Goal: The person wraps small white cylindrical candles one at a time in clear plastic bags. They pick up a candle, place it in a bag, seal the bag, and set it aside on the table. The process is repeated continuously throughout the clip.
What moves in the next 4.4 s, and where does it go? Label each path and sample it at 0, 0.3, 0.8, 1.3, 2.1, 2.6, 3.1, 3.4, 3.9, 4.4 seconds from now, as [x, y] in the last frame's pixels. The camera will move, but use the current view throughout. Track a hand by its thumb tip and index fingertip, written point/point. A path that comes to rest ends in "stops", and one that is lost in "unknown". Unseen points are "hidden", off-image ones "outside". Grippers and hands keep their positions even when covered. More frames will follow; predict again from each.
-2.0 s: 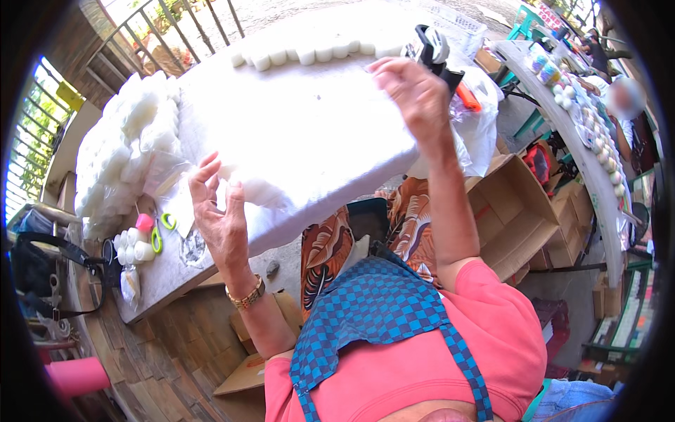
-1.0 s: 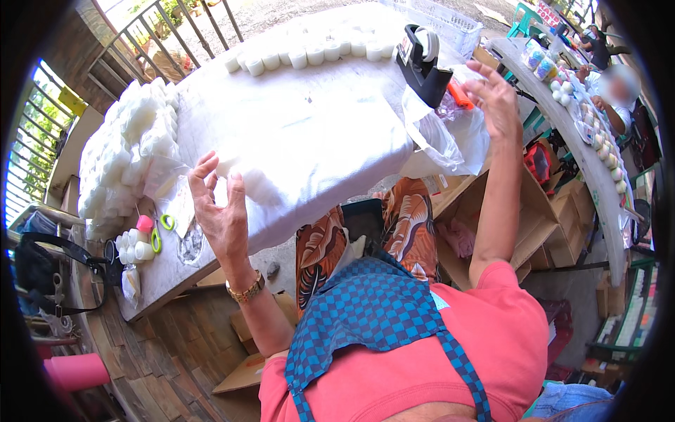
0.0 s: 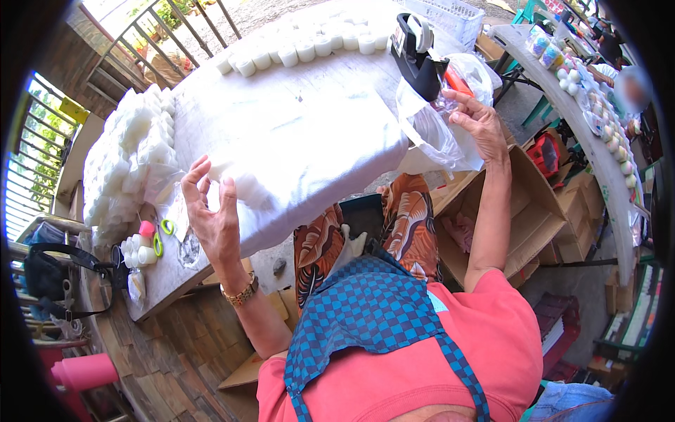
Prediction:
clear plastic bag of white candles: [241, 188] [238, 189] [240, 188] [241, 186] [239, 189] [238, 190] [237, 189] [234, 194] [254, 180] [252, 176]
strip of clear tape: hidden hidden hidden hidden hidden [448, 99] [441, 106] [411, 89] [242, 88] [205, 132]
left hand: [228, 181]/[210, 165] [225, 181]/[207, 165] [229, 180]/[209, 164] [229, 179]/[210, 163] [225, 183]/[205, 166] [224, 183]/[205, 167] [225, 183]/[204, 166] [232, 178]/[208, 164] [264, 175]/[231, 163] [275, 172]/[238, 159]
right hand: [452, 117]/[446, 95] [456, 115]/[447, 94] [464, 114]/[454, 93] [467, 104]/[451, 90] [457, 106]/[456, 89] [450, 108]/[443, 90] [445, 108]/[437, 92] [411, 85]/[400, 70] [231, 73]/[229, 67] [197, 121]/[193, 111]

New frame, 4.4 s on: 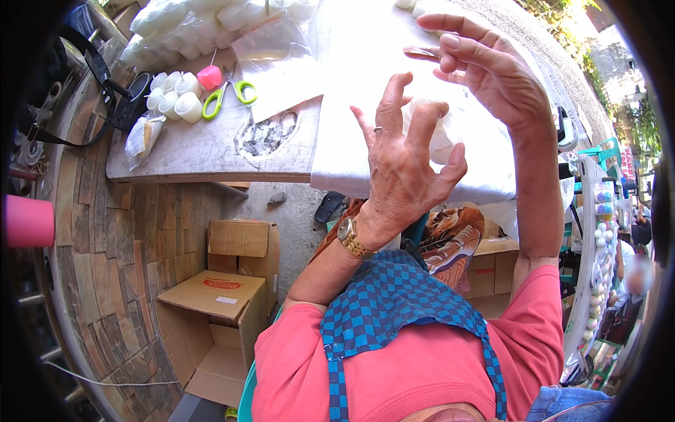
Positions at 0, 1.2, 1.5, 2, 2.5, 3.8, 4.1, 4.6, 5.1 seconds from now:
clear plastic bag of white candles: [432, 132] [432, 134] [434, 136] [429, 134] [428, 134] [425, 139] [410, 131] [402, 127] [398, 126]
strip of clear tape: [426, 52] [473, 101] [477, 104] [488, 104] [448, 69] [475, 118] [466, 126] [451, 135] [431, 147]
left hand: [455, 149]/[440, 108] [446, 142]/[428, 104] [450, 145]/[432, 107] [455, 149]/[439, 117] [456, 153]/[444, 120] [452, 154]/[432, 118] [431, 136]/[404, 99] [420, 133]/[390, 96] [419, 132]/[387, 93]
right hand: [447, 41]/[424, 21] [490, 94]/[472, 66] [499, 91]/[476, 66] [502, 93]/[486, 70] [474, 58]/[450, 40] [492, 106]/[475, 81] [475, 127]/[469, 103] [458, 139]/[461, 121] [433, 150]/[448, 136]

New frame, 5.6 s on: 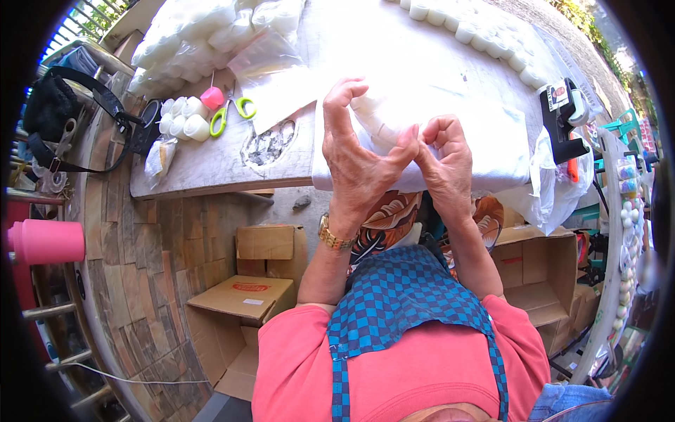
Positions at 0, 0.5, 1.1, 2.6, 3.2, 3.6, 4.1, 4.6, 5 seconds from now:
clear plastic bag of white candles: [382, 119] [398, 117] [410, 134] [384, 168] [425, 140] [449, 131] [455, 139] [449, 137] [444, 135]
left hand: [413, 129]/[364, 85] [419, 125]/[383, 71] [411, 107]/[394, 78] [321, 126]/[337, 139] [370, 86]/[386, 96] [428, 75]/[434, 80] [458, 156]/[457, 106] stops
right hand: [404, 137]/[424, 133] [409, 160]/[420, 135] [442, 151]/[441, 145] [397, 204]/[404, 202] [424, 197]/[450, 171] [451, 164]/[475, 155] [471, 158]/[483, 142] [469, 151]/[465, 124] [472, 155]/[454, 147]

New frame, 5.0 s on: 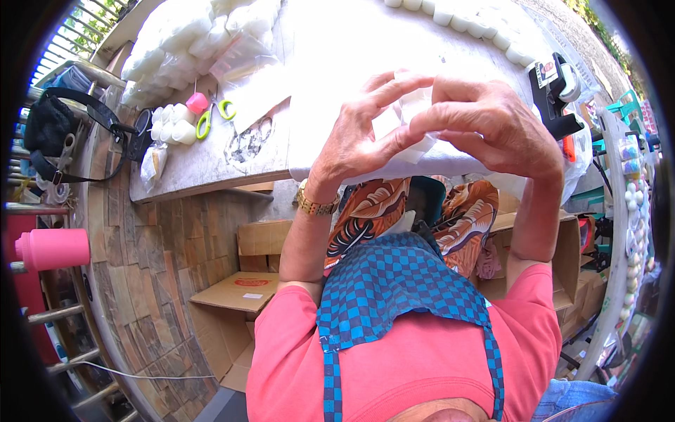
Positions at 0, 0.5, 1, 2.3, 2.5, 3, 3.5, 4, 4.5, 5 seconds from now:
left hand: [424, 135]/[425, 81] [424, 141]/[424, 83] [427, 131]/[412, 72] [430, 107]/[407, 61] [417, 107]/[412, 63] [422, 114]/[415, 65] [420, 117]/[419, 68] [424, 105]/[414, 64] [425, 117]/[420, 74] [424, 122]/[421, 76]
right hand: [444, 134]/[420, 126] [448, 138]/[434, 132] [434, 112]/[436, 106] [439, 105]/[433, 95] [439, 101]/[438, 95] [437, 97]/[441, 93] [437, 101]/[441, 97] [436, 96]/[432, 81] [443, 101]/[432, 102] [438, 117]/[434, 115]

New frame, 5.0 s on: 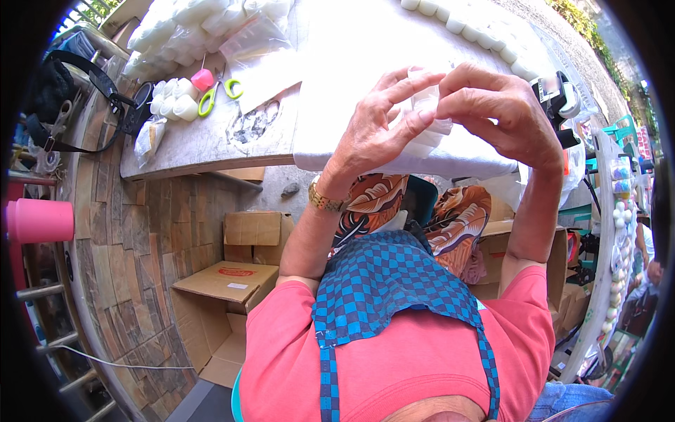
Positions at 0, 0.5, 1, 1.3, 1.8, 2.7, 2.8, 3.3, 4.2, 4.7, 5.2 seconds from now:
clear plastic bag of white candles: [428, 118] [430, 114] [432, 121] [437, 121] [430, 123] [438, 124] [441, 123] [441, 121] [433, 111] [425, 114] [418, 121]
left hand: [436, 119]/[435, 77] [436, 126]/[436, 77] [434, 130]/[452, 98] [428, 102]/[449, 90] [441, 133]/[434, 71] [448, 120]/[454, 97] [447, 118]/[453, 96] [448, 118]/[453, 97] [443, 118]/[451, 92] [448, 126]/[417, 54] [433, 127]/[410, 61]
right hand: [450, 116]/[448, 114] [463, 98]/[462, 91] [450, 137]/[464, 127] [463, 141]/[469, 136] [467, 138]/[472, 135] [459, 138]/[467, 116] [461, 138]/[466, 109] [462, 123]/[464, 109] [454, 129]/[455, 121] [445, 136]/[446, 128] [475, 149]/[479, 138]

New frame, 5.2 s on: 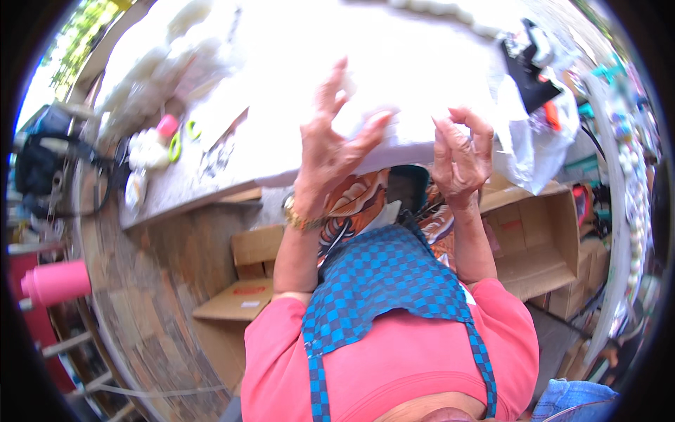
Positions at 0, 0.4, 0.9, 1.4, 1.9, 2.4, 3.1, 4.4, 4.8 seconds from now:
clear plastic bag of white candles: [367, 114] [364, 105] [373, 99] [372, 104] [367, 94] [371, 94] [370, 88] [375, 106] [383, 107]
strip of clear tape: hidden hidden [547, 74] [546, 107] [544, 86] [535, 103] [407, 89] hidden hidden
left hand: [385, 116]/[343, 55] [375, 112]/[335, 55] [376, 107]/[355, 53] [375, 109]/[356, 60] [352, 88]/[353, 55] [375, 92]/[359, 50] [401, 90]/[368, 61] [394, 110]/[371, 70] [359, 106]/[362, 71]
right hand: [440, 127]/[439, 115] [565, 92]/[565, 84] [548, 72]/[553, 66] [542, 109]/[553, 96] [537, 101]/[545, 84] [526, 112]/[539, 86] [413, 93]/[415, 59] [386, 126]/[394, 110] [415, 109]/[415, 85]

